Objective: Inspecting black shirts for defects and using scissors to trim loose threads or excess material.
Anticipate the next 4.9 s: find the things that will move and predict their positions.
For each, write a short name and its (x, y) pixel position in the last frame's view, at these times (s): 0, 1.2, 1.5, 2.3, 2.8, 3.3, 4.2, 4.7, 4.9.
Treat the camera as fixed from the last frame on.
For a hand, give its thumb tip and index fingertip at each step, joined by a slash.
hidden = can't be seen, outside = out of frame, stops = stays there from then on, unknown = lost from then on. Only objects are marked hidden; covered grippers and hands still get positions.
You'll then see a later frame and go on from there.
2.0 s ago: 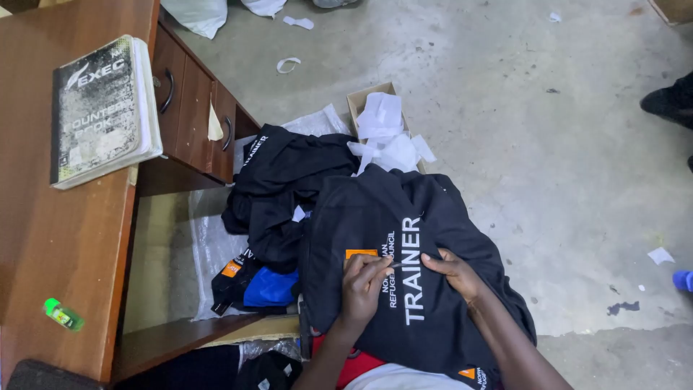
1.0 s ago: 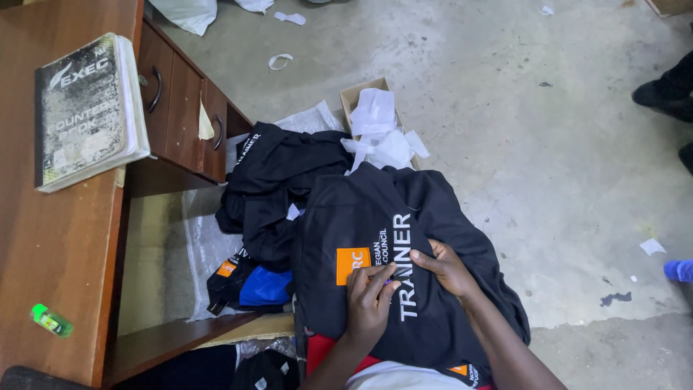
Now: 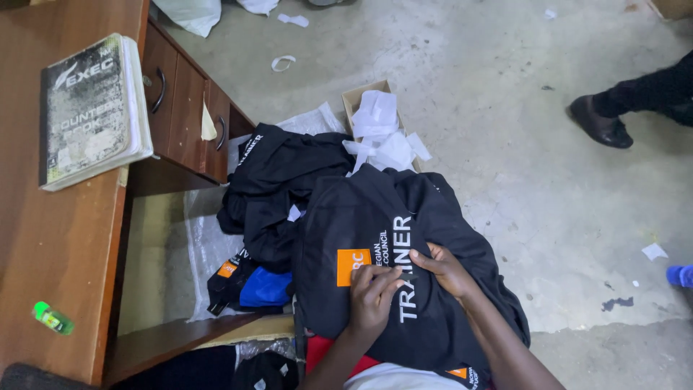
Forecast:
purple thread snips: (395, 277) (397, 285) (396, 286) (395, 287) (399, 281) (394, 299) (386, 301) (387, 301) (392, 303)
left hand: (403, 282)/(402, 268) (404, 292)/(399, 273) (402, 292)/(398, 274) (401, 292)/(396, 276) (400, 286)/(401, 272) (403, 306)/(400, 286) (390, 307)/(387, 288) (392, 306)/(388, 288) (396, 309)/(395, 291)
right hand: (414, 255)/(408, 257) (424, 271)/(416, 260) (425, 274)/(415, 258) (423, 273)/(415, 259) (424, 273)/(413, 260) (432, 261)/(416, 257) stops

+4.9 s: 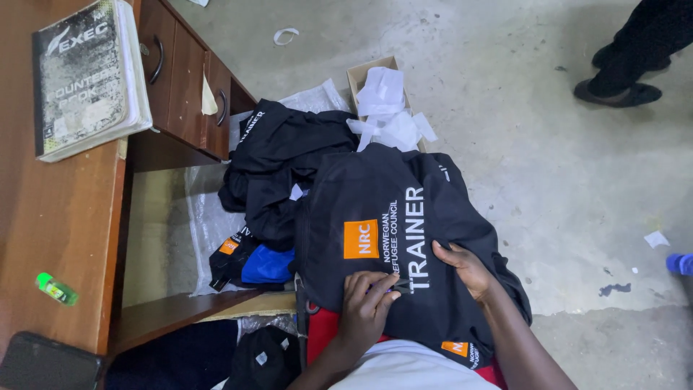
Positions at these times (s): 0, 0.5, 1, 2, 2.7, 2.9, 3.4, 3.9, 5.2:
purple thread snips: (394, 288) (390, 284) (389, 285) (391, 284) (390, 284) (390, 284) (393, 281) (391, 277) (367, 268)
left hand: (398, 294)/(398, 276) (394, 289)/(392, 271) (395, 290)/(392, 272) (396, 290)/(395, 272) (396, 290)/(393, 272) (394, 290)/(394, 272) (394, 286)/(395, 273) (395, 281)/(394, 270) (374, 273)/(372, 254)
right hand: (438, 245)/(423, 249) (437, 245)/(422, 249) (438, 246)/(422, 249) (437, 246)/(422, 250) (436, 246)/(419, 249) (436, 246)/(420, 249) (435, 246)/(418, 250) (435, 247)/(418, 252) (417, 255)/(404, 247)

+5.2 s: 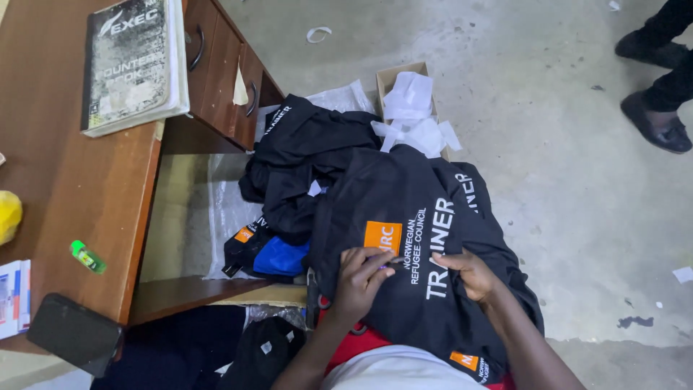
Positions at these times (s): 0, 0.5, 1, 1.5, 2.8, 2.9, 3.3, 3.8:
purple thread snips: (388, 265) (389, 261) (385, 256) (390, 275) (400, 253) stops
left hand: (394, 272)/(394, 252) (395, 272)/(395, 253) (392, 265)/(391, 246) (403, 286)/(404, 267) (406, 258)/(405, 240) (408, 258)/(405, 240) (412, 258)/(410, 239) (408, 253)/(404, 235)
right hand: (437, 259)/(423, 250) (439, 263)/(426, 252) (436, 266)/(426, 247) (437, 260)/(426, 246) (435, 267)/(430, 243) (434, 267)/(431, 242) (435, 264)/(428, 240) (433, 262)/(427, 236)

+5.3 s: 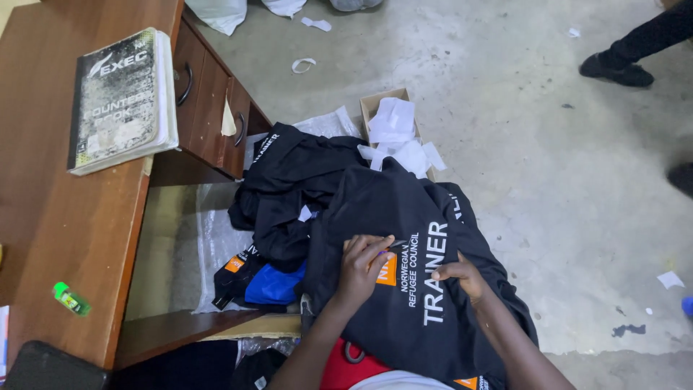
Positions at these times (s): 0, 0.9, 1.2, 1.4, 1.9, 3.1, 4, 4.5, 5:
purple thread snips: (389, 250) (392, 249) (394, 247) (393, 247) (393, 248) (400, 240) stops
left hand: (393, 255)/(394, 239) (396, 256)/(397, 240) (398, 253)/(399, 236) (397, 252)/(398, 236) (396, 252)/(399, 243) (402, 243)/(404, 233) stops

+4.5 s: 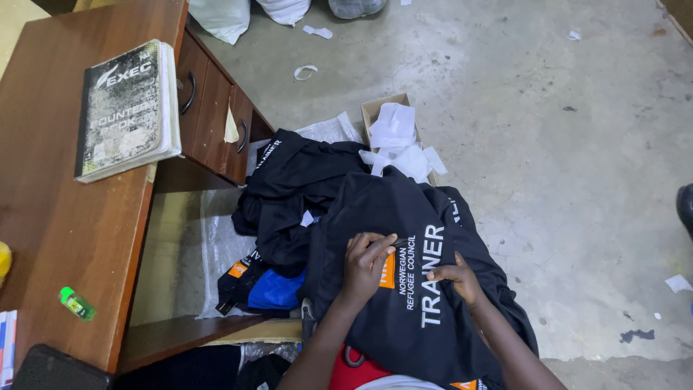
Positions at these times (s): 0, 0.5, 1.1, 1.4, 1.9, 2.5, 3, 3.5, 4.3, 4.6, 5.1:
black TRAINER shirt: (398, 264) (398, 264) (398, 265) (397, 265) (399, 263) (396, 263) (418, 261) (420, 272) stops
purple thread snips: (393, 244) (393, 242) (393, 244) (394, 243) (394, 241) (387, 235) (387, 284) (384, 279) stops
left hand: (393, 249)/(397, 237) (396, 247)/(399, 235) (395, 248)/(398, 236) (395, 247)/(397, 237) (396, 245)/(398, 235) (389, 242)/(387, 226) (396, 287)/(396, 267) stops
right hand: (431, 283)/(441, 257) (434, 283)/(435, 257) (434, 281)/(437, 259) (432, 282)/(437, 259) (433, 284)/(441, 260) (414, 290)/(408, 276) (462, 282)/(443, 274) (461, 295)/(439, 284) (463, 292)/(443, 285) (459, 292)/(437, 278) (457, 292)/(438, 281)

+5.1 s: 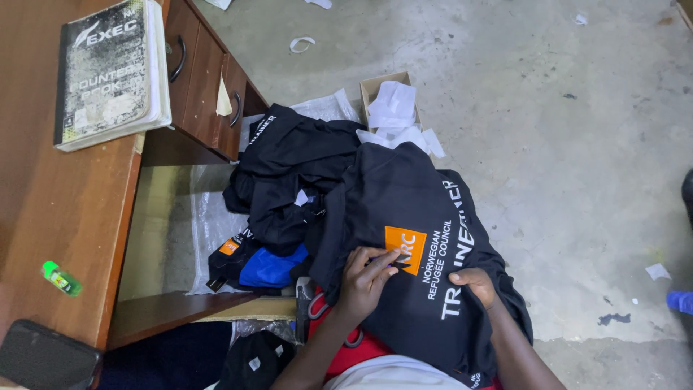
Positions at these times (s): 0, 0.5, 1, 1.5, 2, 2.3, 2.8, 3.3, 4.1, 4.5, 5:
black TRAINER shirt: (419, 255) (418, 254) (420, 255) (420, 258) (397, 257) (390, 257) (378, 254) (378, 254) (378, 254) (378, 254) (421, 243)
purple thread snips: (391, 262) (393, 260) (384, 260) (390, 255) (416, 357) (345, 218) (291, 224) (284, 219) (263, 203) (221, 182) (252, 221)
black TRAINER shirt: (278, 208) (278, 208) (278, 208) (278, 208) (278, 208) (278, 208) (278, 208) (276, 219) (254, 129) (265, 190) (285, 197)
left hand: (397, 270)/(398, 250) (395, 265)/(400, 251) (400, 262)/(404, 252) (393, 258)/(394, 240) (415, 382)/(437, 379) (351, 213)/(352, 192) (295, 223)/(304, 220) (271, 233)/(267, 231) (272, 201)/(275, 197) (223, 170)/(226, 165) (246, 210)/(249, 206)
right hand: (456, 279)/(437, 267) (463, 275)/(445, 263) (460, 277)/(438, 268) (466, 281)/(442, 271) (426, 283)/(417, 278) (430, 288)/(417, 282) (461, 269)/(494, 244) (386, 280)/(388, 244) (381, 262)/(376, 228) (375, 341)/(361, 278) (505, 211)/(488, 206)

